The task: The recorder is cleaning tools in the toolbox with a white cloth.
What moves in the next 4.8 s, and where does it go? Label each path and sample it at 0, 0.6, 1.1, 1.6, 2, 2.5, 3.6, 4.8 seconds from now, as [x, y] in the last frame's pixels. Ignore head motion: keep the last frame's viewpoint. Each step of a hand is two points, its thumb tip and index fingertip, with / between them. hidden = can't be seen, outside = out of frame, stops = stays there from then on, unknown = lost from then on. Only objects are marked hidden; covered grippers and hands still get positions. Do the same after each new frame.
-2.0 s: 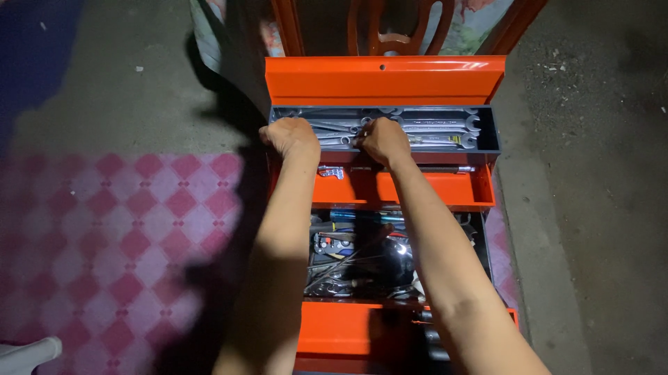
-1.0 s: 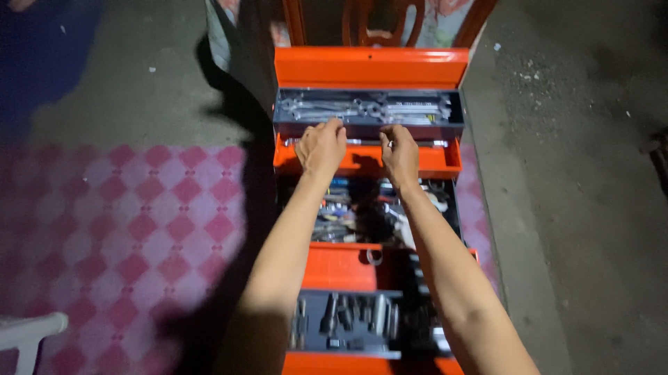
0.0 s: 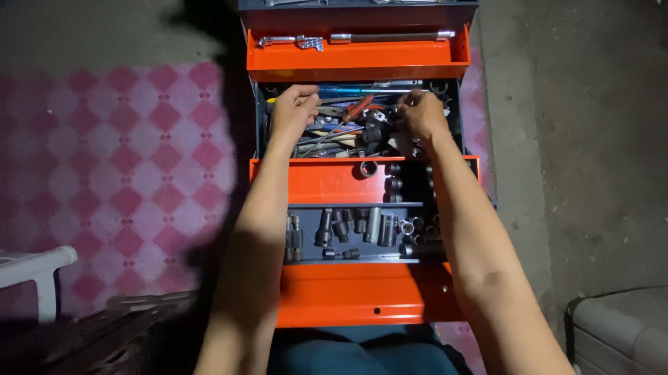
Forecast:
white cloth: [432, 106] [432, 106] [432, 106] [432, 106] [439, 108] hidden hidden [373, 124]
black impact socket: hidden hidden hidden hidden hidden hidden [429, 100] [336, 100]
long red-handled screwdriver: [347, 119] [347, 119] [345, 121] [347, 123] [350, 139] stops
left hand: [315, 96]/[316, 88] [334, 111]/[333, 105] [342, 140]/[341, 125] [341, 144]/[342, 127] [349, 151]/[348, 141] [381, 85]/[381, 79] [432, 78]/[425, 82] [329, 72]/[346, 77]
right hand: [400, 106]/[399, 106] [380, 115]/[384, 115] [370, 119]/[377, 114] [379, 114]/[380, 113] [390, 104]/[396, 104] [415, 106]/[436, 93] [433, 114]/[425, 104] [349, 96]/[358, 84]

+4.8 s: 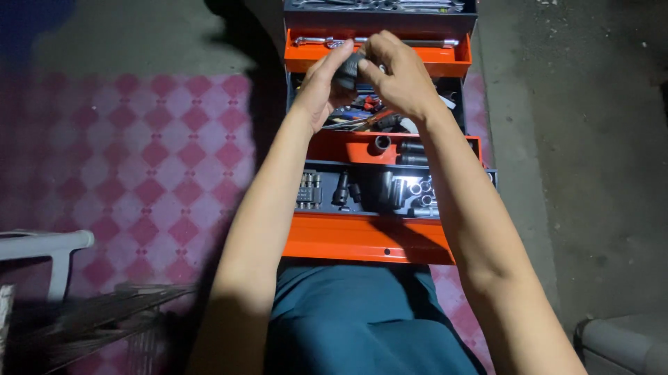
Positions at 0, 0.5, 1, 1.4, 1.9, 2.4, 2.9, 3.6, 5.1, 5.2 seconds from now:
white cloth: [382, 69] [418, 94] [365, 105] [377, 94] [382, 103] [373, 109] [385, 113] [411, 85] [387, 80] [380, 81]
black impact socket: [350, 71] [358, 93] [356, 124] [366, 96] [367, 90] hidden hidden [394, 92] [366, 90] [366, 96]
left hand: [346, 45]/[358, 56] [346, 74]/[363, 86] [355, 93]/[366, 98] [367, 80]/[365, 84] [373, 80]/[374, 77] [357, 87]/[379, 115] [388, 92]/[373, 91] [404, 109]/[386, 111] [366, 92]/[355, 57] [360, 89]/[365, 70]
right hand: [361, 65]/[369, 57] [415, 98]/[425, 71] [373, 120]/[366, 105] [366, 107]/[368, 98] [366, 111]/[374, 105] [361, 98]/[376, 92] [402, 84]/[358, 86] [426, 71]/[397, 81] [390, 97]/[392, 89] [387, 95]/[389, 85]

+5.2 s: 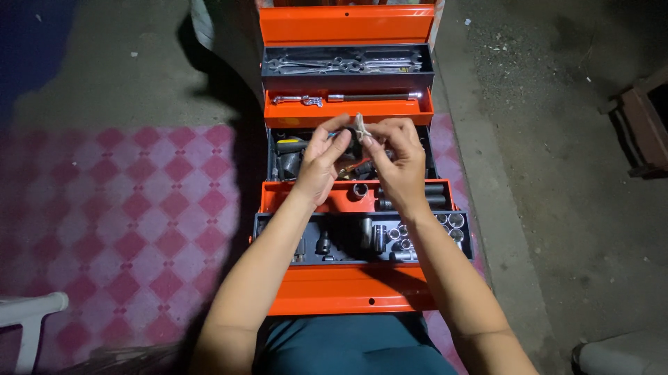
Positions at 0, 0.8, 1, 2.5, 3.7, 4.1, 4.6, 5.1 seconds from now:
white cloth: [361, 128] [358, 138] [367, 121] [388, 151] [380, 167] stops
black impact socket: [350, 141] [348, 153] [349, 149] [361, 158] [369, 193] hidden hidden hidden
left hand: [344, 134]/[348, 118] [339, 125]/[356, 133] [338, 122]/[356, 134] [367, 156]/[352, 133] [354, 195]/[359, 184] [353, 187]/[353, 184] [350, 192]/[352, 192] [355, 196]/[353, 189]
right hand: [368, 139]/[369, 131] [368, 140]/[370, 129] [373, 134]/[373, 123] [383, 162]/[374, 156] [382, 187]/[380, 183] [376, 184]/[377, 179] [370, 183]/[378, 178] [370, 179]/[380, 178]

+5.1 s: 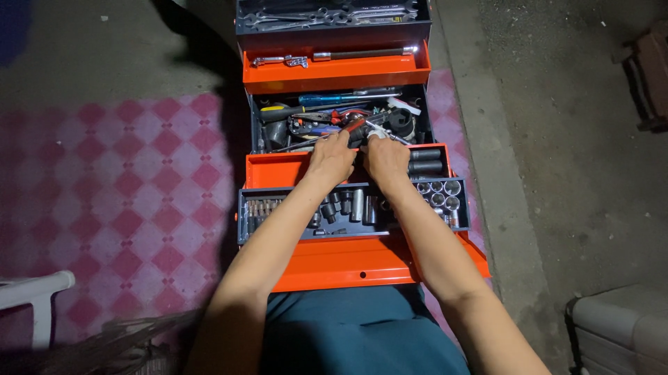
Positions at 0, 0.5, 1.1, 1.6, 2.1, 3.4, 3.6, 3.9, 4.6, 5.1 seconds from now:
white cloth: [377, 133] [368, 132] [393, 120] [413, 110] hidden hidden [336, 121] [338, 113] [340, 133] [342, 137]
large black impact socket: [400, 123] [400, 123] [400, 123] [400, 123] [402, 115] [314, 140] [327, 145] [332, 141] [317, 140] [324, 137]
left hand: [348, 167]/[346, 160] [336, 159]/[331, 146] [269, 137]/[271, 131] [351, 129]/[348, 124] [390, 138]/[391, 111] [315, 116]/[332, 116] [322, 117]/[342, 127] [323, 115]/[337, 123] [319, 125]/[318, 127] [316, 123]/[309, 122]
right hand: [363, 148]/[374, 146] [358, 146]/[375, 140] [351, 130]/[357, 129] [410, 115]/[413, 107] [406, 127]/[412, 124] [325, 137]/[315, 116] [347, 129]/[331, 111] [357, 113]/[364, 110] [336, 138]/[331, 138] [346, 133]/[340, 134]

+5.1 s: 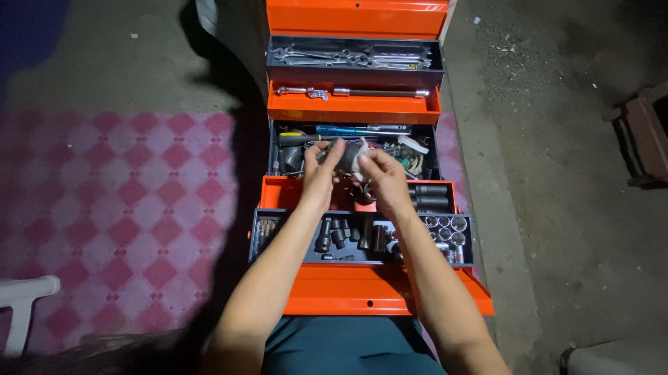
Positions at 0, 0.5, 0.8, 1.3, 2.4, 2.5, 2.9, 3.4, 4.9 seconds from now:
white cloth: [360, 159] [366, 162] [369, 165] [368, 169] [379, 166] hidden hidden hidden hidden
large black impact socket: [348, 156] [349, 154] [356, 151] [368, 177] [349, 150] [354, 155] [370, 161] [361, 168] [342, 199]
left hand: [337, 144]/[328, 143] [350, 140]/[331, 129] [334, 123]/[353, 122] [385, 202]/[374, 128] [317, 121]/[354, 138] [321, 124]/[362, 139] [352, 135]/[371, 151] [356, 164]/[349, 166] [337, 202]/[324, 195]
right hand: [364, 155]/[358, 157] [361, 158]/[370, 153] [375, 162]/[373, 154] [371, 168]/[379, 160] [372, 167]/[366, 143] [362, 170]/[365, 136] [370, 157]/[368, 137] [367, 167]/[370, 163] [350, 198]/[353, 187]

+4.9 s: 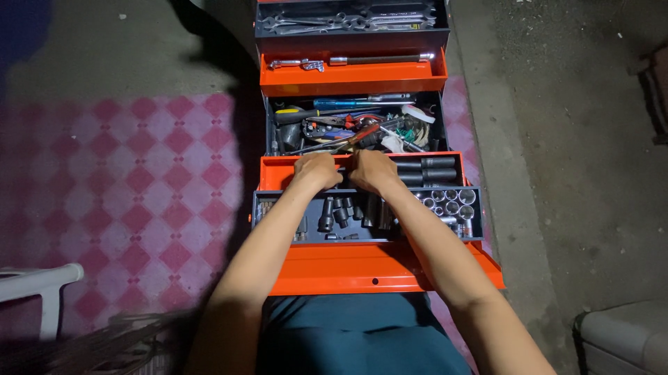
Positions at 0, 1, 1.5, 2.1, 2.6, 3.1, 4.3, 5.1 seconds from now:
white cloth: hidden hidden hidden hidden hidden hidden [371, 129] [377, 99]
long red-handled screwdriver: [350, 142] [350, 142] [350, 142] [350, 142] [346, 126] [355, 113] [342, 102] [393, 77]
left hand: [339, 179]/[325, 172] [337, 177]/[324, 168] [344, 144]/[334, 150] [354, 129]/[348, 124] [347, 130]/[344, 109] [362, 121]/[360, 103] [349, 106]/[342, 89] [374, 112]/[369, 114]
right hand: [352, 173]/[355, 162] [349, 173]/[354, 166] [366, 140]/[368, 139] [388, 131]/[387, 127] [380, 139]/[382, 115] [368, 102]/[372, 98] [370, 130]/[372, 110] [386, 94]/[371, 102]

